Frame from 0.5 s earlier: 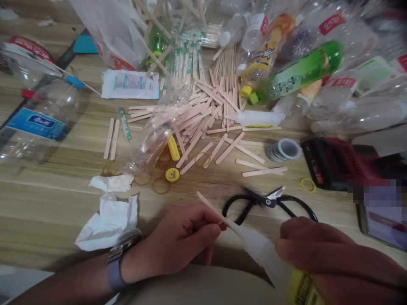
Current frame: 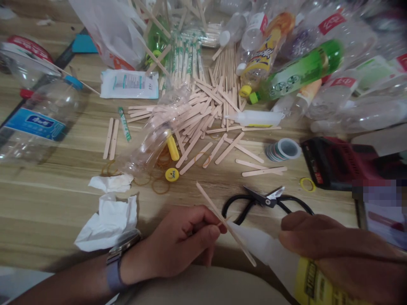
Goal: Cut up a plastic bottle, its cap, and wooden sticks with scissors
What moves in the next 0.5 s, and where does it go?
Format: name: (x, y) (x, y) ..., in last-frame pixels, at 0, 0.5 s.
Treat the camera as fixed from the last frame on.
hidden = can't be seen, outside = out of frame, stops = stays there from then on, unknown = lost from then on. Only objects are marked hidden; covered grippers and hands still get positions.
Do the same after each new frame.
wooden stick with rubber band: (227, 225) (229, 234)

